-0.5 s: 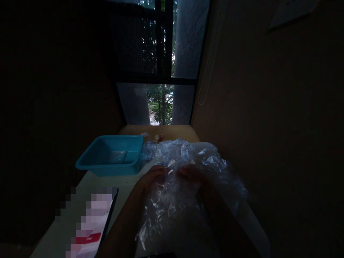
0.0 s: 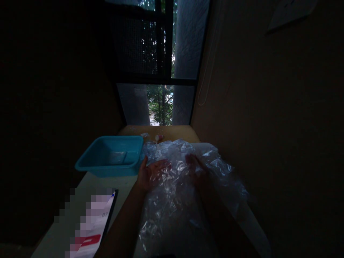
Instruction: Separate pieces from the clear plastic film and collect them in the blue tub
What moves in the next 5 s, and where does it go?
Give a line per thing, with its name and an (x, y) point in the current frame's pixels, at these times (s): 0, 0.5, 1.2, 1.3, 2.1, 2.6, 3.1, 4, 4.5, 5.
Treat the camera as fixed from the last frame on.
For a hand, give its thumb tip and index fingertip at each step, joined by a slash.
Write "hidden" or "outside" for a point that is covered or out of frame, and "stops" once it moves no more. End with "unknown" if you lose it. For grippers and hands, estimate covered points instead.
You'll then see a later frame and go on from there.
left hand: (149, 156)/(166, 161) (145, 159)/(159, 153) (165, 173)/(173, 168) (163, 167)/(170, 163) (163, 171)/(163, 152) (162, 168)/(163, 154) (161, 165)/(165, 157) (166, 165)/(170, 164) (167, 166)/(169, 162) (163, 161)/(166, 160)

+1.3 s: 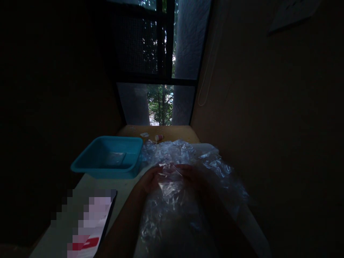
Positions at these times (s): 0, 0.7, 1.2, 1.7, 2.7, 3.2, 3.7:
left hand: (163, 168)/(170, 164) (162, 172)/(163, 153) (162, 170)/(163, 155) (161, 166)/(164, 158) (166, 166)/(170, 165) (167, 168)/(169, 163) (163, 162)/(166, 161)

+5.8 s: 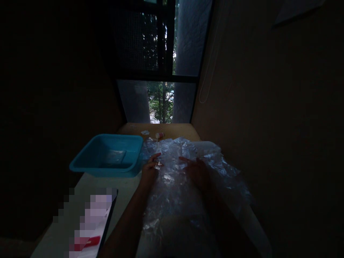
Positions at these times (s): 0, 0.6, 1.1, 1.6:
left hand: (159, 167)/(162, 166) (162, 162)/(163, 160) (164, 164)/(165, 160) unknown

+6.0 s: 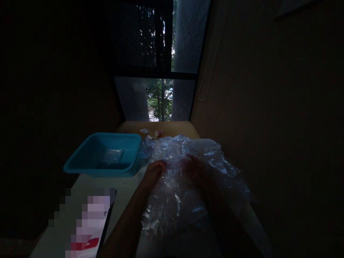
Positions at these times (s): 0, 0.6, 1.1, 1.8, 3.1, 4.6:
left hand: (163, 170)/(164, 169) (172, 170)/(171, 173) (175, 172)/(170, 176) (168, 163)/(167, 166) (157, 157)/(156, 161) (168, 164)/(170, 160)

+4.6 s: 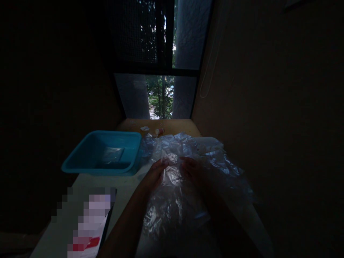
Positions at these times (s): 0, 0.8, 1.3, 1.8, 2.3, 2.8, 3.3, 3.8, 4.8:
small clear plastic piece: (173, 169) (170, 165) (175, 166) (173, 164) (173, 161) (173, 164) (174, 167) (175, 173) (174, 170)

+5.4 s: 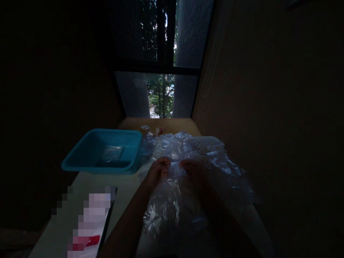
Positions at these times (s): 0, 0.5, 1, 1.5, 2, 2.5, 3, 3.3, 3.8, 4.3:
small clear plastic piece: (175, 169) (175, 166) (174, 167) (178, 163) (177, 164) (177, 162) (176, 163) stops
left hand: (167, 165)/(170, 163) (169, 161)/(170, 163) (170, 161)/(166, 165) (177, 168)/(174, 162) (175, 167)/(173, 161) (171, 162)/(170, 155) unknown
right hand: (184, 166)/(180, 165) (184, 162)/(182, 158) (184, 161)/(182, 162) (183, 162)/(183, 163) (174, 171)/(178, 157) (181, 164)/(187, 152) (180, 165)/(184, 152) (177, 166)/(179, 159) (178, 168)/(178, 160) (180, 165)/(177, 164)

